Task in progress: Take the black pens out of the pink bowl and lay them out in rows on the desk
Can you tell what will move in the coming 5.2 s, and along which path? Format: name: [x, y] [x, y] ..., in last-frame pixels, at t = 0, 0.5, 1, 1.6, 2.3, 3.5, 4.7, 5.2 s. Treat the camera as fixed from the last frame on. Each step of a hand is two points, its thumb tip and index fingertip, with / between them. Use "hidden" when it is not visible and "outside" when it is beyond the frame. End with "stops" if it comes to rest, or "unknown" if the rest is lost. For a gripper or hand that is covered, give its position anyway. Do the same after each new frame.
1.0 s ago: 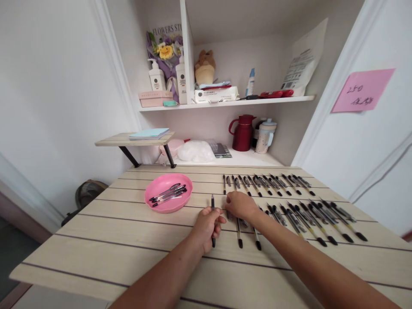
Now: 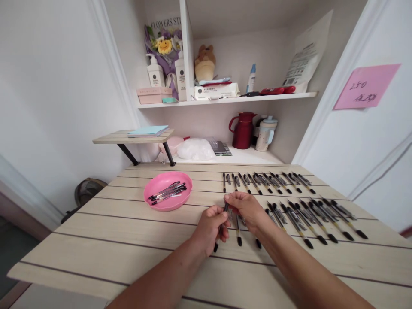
left hand: [230, 213]/[226, 216] [227, 210]/[230, 216] [228, 211]/[230, 216] [224, 211]/[228, 214] [219, 207]/[223, 210] [222, 210]/[224, 211] [222, 211]/[223, 206] [223, 212]/[223, 204]
right hand: [224, 196]/[229, 203] [226, 194]/[227, 202] [226, 197]/[227, 204] [234, 191]/[238, 192] [232, 223]/[230, 228] [232, 222]/[237, 227] [249, 225]/[253, 230] [250, 225]/[254, 231]

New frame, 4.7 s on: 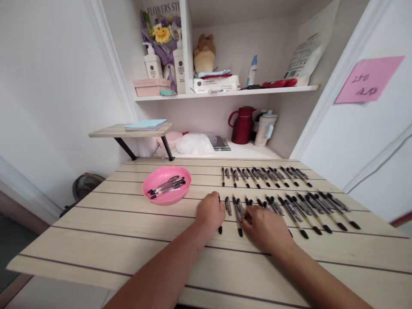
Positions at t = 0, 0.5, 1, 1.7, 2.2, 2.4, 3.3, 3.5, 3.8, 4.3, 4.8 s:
left hand: [221, 204]/[221, 200] [222, 204]/[222, 197] [220, 203]/[222, 195] [167, 181]/[169, 182] [165, 189]/[165, 188] [166, 187]/[165, 187] [237, 202]/[240, 208] [236, 202]/[232, 204] [233, 200]/[234, 204] [234, 199]/[233, 207] [231, 197]/[235, 205]
right hand: [247, 217]/[251, 222] [248, 217]/[252, 223] [262, 230]/[264, 235] [264, 252]/[266, 261] [264, 253]/[265, 262] [265, 254]/[266, 264] [244, 181]/[235, 187] [240, 182]/[240, 191] [239, 183]/[232, 186] [237, 185]/[236, 187] [236, 188]/[232, 184]

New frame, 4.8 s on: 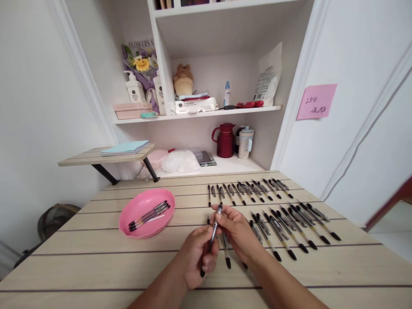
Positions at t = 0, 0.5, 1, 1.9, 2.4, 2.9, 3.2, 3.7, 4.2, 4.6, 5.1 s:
black pen with clear barrel: [210, 241] [209, 240] [210, 242] [211, 241] [214, 246] [212, 249] [209, 250] [208, 248] [208, 250] [209, 249] [196, 198]
clear and black pen cap: [218, 215] [217, 216] [218, 217] [218, 215] [225, 215] [225, 213] [227, 217] [228, 218] [229, 217] [246, 207] [246, 208]
left hand: [214, 225]/[219, 234] [212, 227]/[221, 235] [215, 227]/[221, 236] [215, 230]/[221, 236] [216, 234]/[224, 234] [219, 235]/[219, 233] [214, 226]/[218, 235] [210, 224]/[217, 233] [212, 224]/[219, 235] [213, 226]/[220, 234] [198, 186]/[195, 187]
right hand: [217, 215]/[215, 209] [221, 213]/[216, 211] [218, 215]/[216, 214] [222, 214]/[215, 205] [230, 208]/[222, 202] [226, 207]/[228, 214] [217, 215]/[218, 221] [220, 212]/[216, 217] [217, 215]/[217, 219] [235, 203]/[233, 204] [235, 201]/[235, 202]

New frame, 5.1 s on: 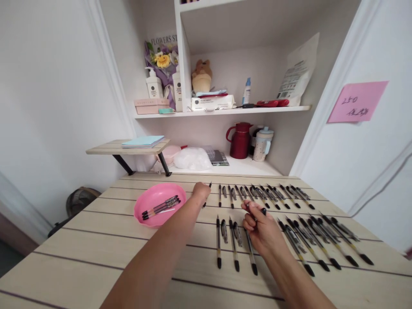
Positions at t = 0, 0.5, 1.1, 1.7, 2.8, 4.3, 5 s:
clear and black pen cap: [261, 212] [257, 212] [251, 212] [238, 195] [217, 189] stops
left hand: [209, 184]/[206, 184] [210, 188]/[207, 187] [240, 212]/[243, 208] [215, 215]/[216, 213] [213, 228]/[216, 226] [208, 223]/[210, 216] [209, 222]/[210, 217]
right hand: [250, 204]/[249, 204] [247, 204]/[244, 203] [242, 207]/[243, 208] [230, 186]/[229, 190] [213, 182]/[214, 182] [218, 196]/[216, 198] [218, 195]/[219, 197]

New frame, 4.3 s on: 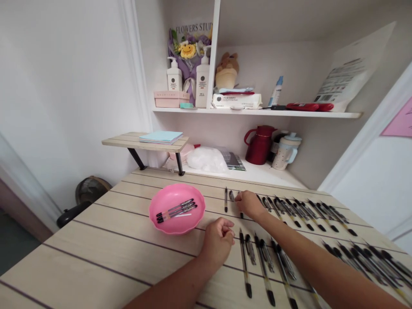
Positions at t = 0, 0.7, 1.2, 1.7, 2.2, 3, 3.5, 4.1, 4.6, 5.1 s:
black pen with clear barrel: [226, 199] [226, 199] [226, 198] [227, 198] [230, 199] [231, 200] [233, 200] stops
left hand: [231, 235]/[234, 228] [233, 236]/[234, 229] [228, 210]/[228, 206] [228, 199]/[227, 198] [230, 200]/[230, 198] [232, 200]/[232, 199] [234, 201]/[235, 199] [238, 202]/[237, 204] [230, 196]/[230, 195] [235, 198]/[234, 196]
right hand: [240, 204]/[236, 205] [239, 203]/[240, 205] [273, 241]/[273, 248] [280, 257]/[278, 263] [282, 256]/[280, 265] [281, 255]/[278, 263] stops

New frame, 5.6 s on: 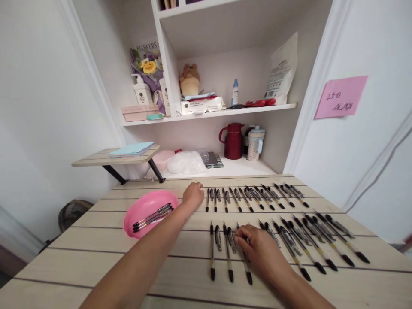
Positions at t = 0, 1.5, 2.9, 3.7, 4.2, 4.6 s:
black pen with clear barrel: hidden [204, 255] [222, 257] [179, 255] [179, 251] [183, 254]
clear and black pen cap: hidden [210, 246] [225, 236] [200, 231] [199, 236] [195, 244]
left hand: [201, 192]/[202, 189] [210, 257]/[211, 259] [221, 257]/[229, 253] [183, 240]/[189, 236] [181, 239]/[188, 235] [187, 241]/[192, 240]
right hand: [239, 237]/[239, 245] [212, 225]/[214, 235] unknown

